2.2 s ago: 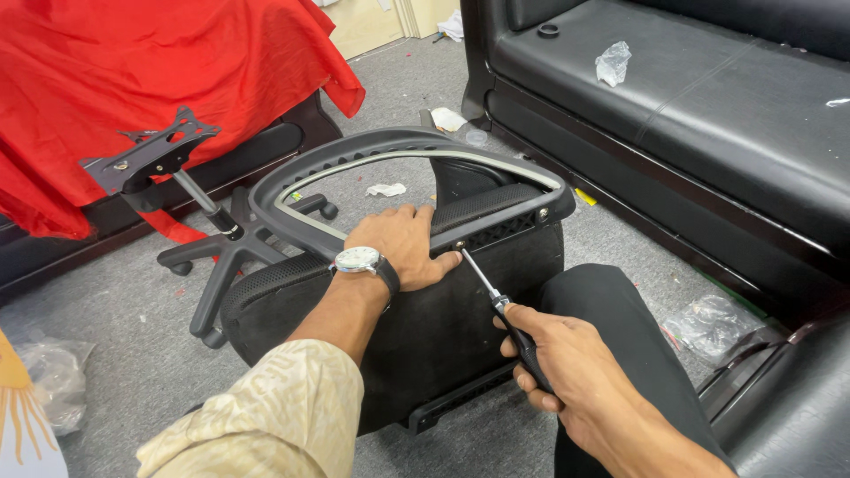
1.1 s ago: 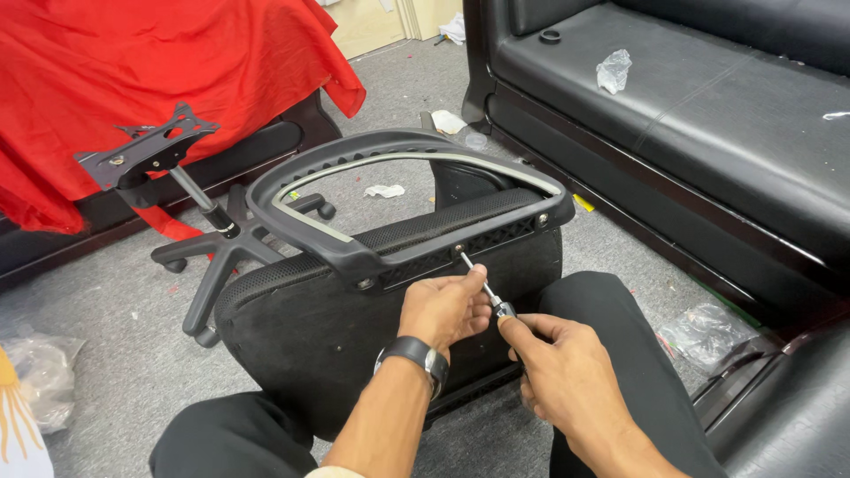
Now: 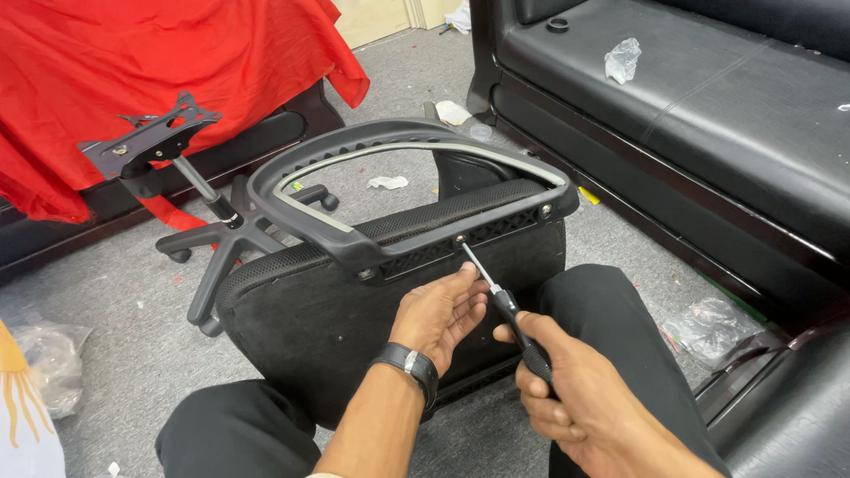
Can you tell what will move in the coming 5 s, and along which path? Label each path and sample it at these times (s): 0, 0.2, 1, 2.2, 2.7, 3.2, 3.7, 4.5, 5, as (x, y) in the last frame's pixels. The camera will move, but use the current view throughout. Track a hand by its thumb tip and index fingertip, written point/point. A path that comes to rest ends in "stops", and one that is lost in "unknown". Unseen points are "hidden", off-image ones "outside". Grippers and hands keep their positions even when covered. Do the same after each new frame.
right hand: (529, 315)/(502, 345) (510, 322)/(500, 352) (546, 322)/(490, 325) (510, 336)/(517, 339) (569, 310)/(521, 342) (525, 315)/(482, 323) (522, 316)/(500, 334) (560, 293)/(512, 325) (529, 309)/(496, 325)

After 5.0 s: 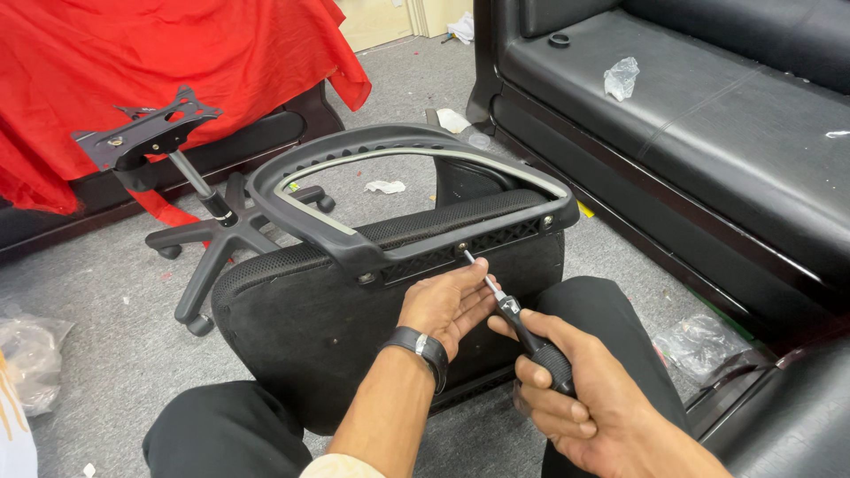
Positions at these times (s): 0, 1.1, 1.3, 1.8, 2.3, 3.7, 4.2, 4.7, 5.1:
right hand: (534, 315)/(499, 329) (559, 314)/(503, 334) (556, 312)/(493, 311) (522, 329)/(504, 343) (506, 346)/(509, 328) (507, 320)/(497, 350) (512, 331)/(504, 338) (555, 318)/(490, 315) (539, 317)/(488, 312)

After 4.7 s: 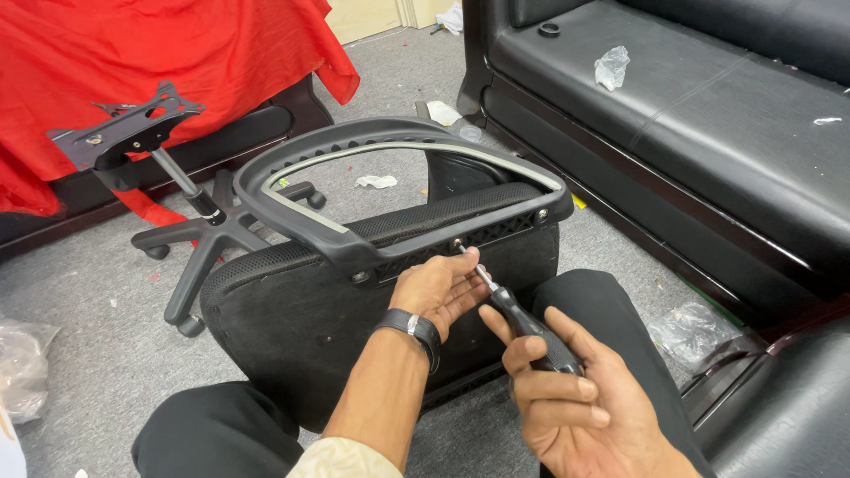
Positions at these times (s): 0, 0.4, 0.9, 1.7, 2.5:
right hand: (552, 312)/(487, 312) (537, 312)/(485, 308) (525, 321)/(507, 331) (525, 305)/(504, 331) (522, 315)/(496, 328)

